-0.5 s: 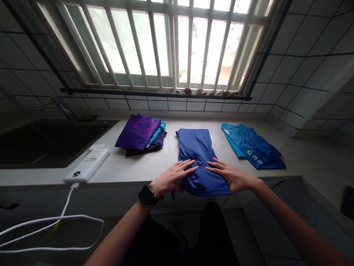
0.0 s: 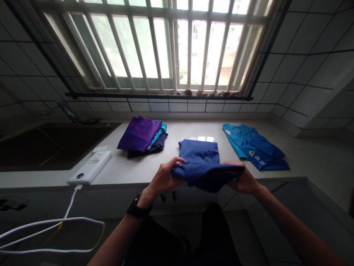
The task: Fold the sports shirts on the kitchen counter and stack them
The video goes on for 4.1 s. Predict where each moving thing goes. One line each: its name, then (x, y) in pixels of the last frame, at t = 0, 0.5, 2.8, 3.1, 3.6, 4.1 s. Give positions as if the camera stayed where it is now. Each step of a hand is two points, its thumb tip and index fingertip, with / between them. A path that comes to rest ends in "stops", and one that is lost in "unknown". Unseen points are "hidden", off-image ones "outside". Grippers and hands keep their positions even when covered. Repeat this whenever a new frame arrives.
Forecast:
navy blue sports shirt: (202, 166) (197, 157) (143, 132) stops
bright blue Yantai marathon shirt: (258, 146) (258, 146) (253, 144) (253, 145) (254, 144) (216, 121)
left hand: (182, 174)/(185, 161) (191, 153)/(192, 146) (177, 150)/(183, 147) (177, 149)/(182, 146) (176, 150)/(182, 146) (186, 154)/(185, 141)
right hand: (218, 175)/(215, 169) (200, 154)/(203, 143) (260, 144)/(264, 144) (263, 144)/(272, 142) (270, 127)/(267, 127) (229, 91)/(230, 99)

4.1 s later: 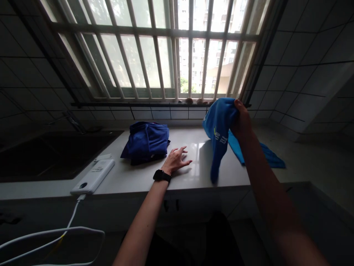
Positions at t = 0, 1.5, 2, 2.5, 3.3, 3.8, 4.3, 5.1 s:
bright blue Yantai marathon shirt: (220, 129) (188, 150) (182, 158) (195, 157) (200, 158) (197, 159) (199, 158) (199, 149)
left hand: (189, 161)/(188, 148) (180, 143)/(183, 142) unknown
right hand: (230, 100)/(231, 108) (203, 133)/(203, 137) (189, 149)/(187, 149) (205, 135)/(202, 140) (216, 140)/(216, 135) (201, 152)/(194, 150) (205, 142)/(203, 136) (199, 148)/(197, 147)

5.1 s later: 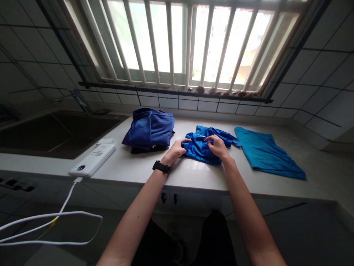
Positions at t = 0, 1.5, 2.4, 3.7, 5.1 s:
bright blue Yantai marathon shirt: (206, 146) (201, 144) (203, 142) (200, 156) (187, 232)
right hand: (206, 143)/(203, 142) (211, 132)/(213, 136) (227, 128)/(228, 131) (209, 147)/(206, 146) (242, 229)/(237, 214)

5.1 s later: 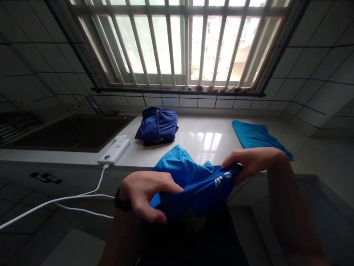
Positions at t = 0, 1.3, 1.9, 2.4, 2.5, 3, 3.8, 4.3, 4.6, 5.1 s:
bright blue Yantai marathon shirt: (194, 186) (213, 164) (203, 153) (201, 160) (202, 161) (201, 163) (201, 163) (203, 164) (215, 172) (197, 172)
left hand: (169, 218)/(172, 201) (194, 144)/(198, 141) (179, 119)/(184, 107) (188, 143)/(187, 141) (188, 141)/(185, 142) (191, 141)/(189, 144) (181, 144)/(190, 140) (191, 150)/(190, 153) (204, 162)/(203, 157) (191, 126)/(188, 131)
right hand: (230, 182)/(228, 176) (224, 143)/(233, 140) (219, 117)/(216, 107) (203, 143)/(205, 138) (206, 141)/(206, 139) (212, 138)/(210, 141) (215, 138)/(211, 138) (215, 135)/(211, 136) (208, 137)/(214, 141) (206, 135)/(199, 132)

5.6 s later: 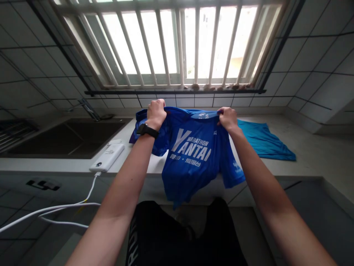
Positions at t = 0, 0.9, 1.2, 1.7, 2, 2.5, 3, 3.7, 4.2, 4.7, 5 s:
bright blue Yantai marathon shirt: (192, 151) (197, 159) (199, 160) stops
left hand: (166, 112)/(166, 111) (181, 138)/(183, 140) (180, 138)/(182, 140) (180, 138)/(182, 139) (179, 137)/(182, 139) (179, 138)/(182, 139) (163, 144)/(155, 141) (187, 143)/(185, 139) (183, 143)/(183, 144) (180, 137)/(179, 132) (183, 136)/(185, 136)
right hand: (217, 116)/(215, 115) (206, 136)/(206, 132) (216, 135)/(216, 131) (237, 138)/(239, 138) (225, 131)/(221, 141) (212, 150)/(209, 147) (209, 145)/(210, 139) (209, 145)/(210, 139) (209, 145)/(209, 139) (206, 136)/(207, 131) (216, 134)/(215, 134)

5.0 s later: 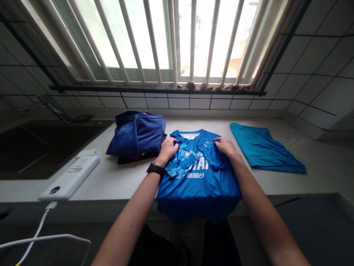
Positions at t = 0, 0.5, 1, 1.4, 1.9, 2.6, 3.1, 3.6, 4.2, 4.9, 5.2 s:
bright blue Yantai marathon shirt: (197, 171) (198, 174) (199, 174) (199, 172) (198, 169) (198, 172) (196, 171) (198, 166) (201, 187) (200, 161) (202, 165)
left hand: (177, 144)/(179, 143) (184, 145)/(179, 142) (176, 141)/(177, 135) (175, 140)/(178, 132) (182, 127)/(179, 121) (181, 147)/(178, 143) (180, 135)/(184, 137) (180, 122)/(180, 123) (177, 206)/(179, 200) (181, 153)/(186, 147) (165, 183)/(180, 173)
right hand: (216, 141)/(213, 140) (214, 148)/(214, 137) (218, 139)/(217, 138) (210, 138)/(212, 137) (211, 121)/(215, 123) (206, 138)/(205, 139) (204, 136)/(200, 136) (205, 117)/(204, 118) (233, 188)/(232, 197) (212, 144)/(208, 139) (236, 179)/(216, 171)

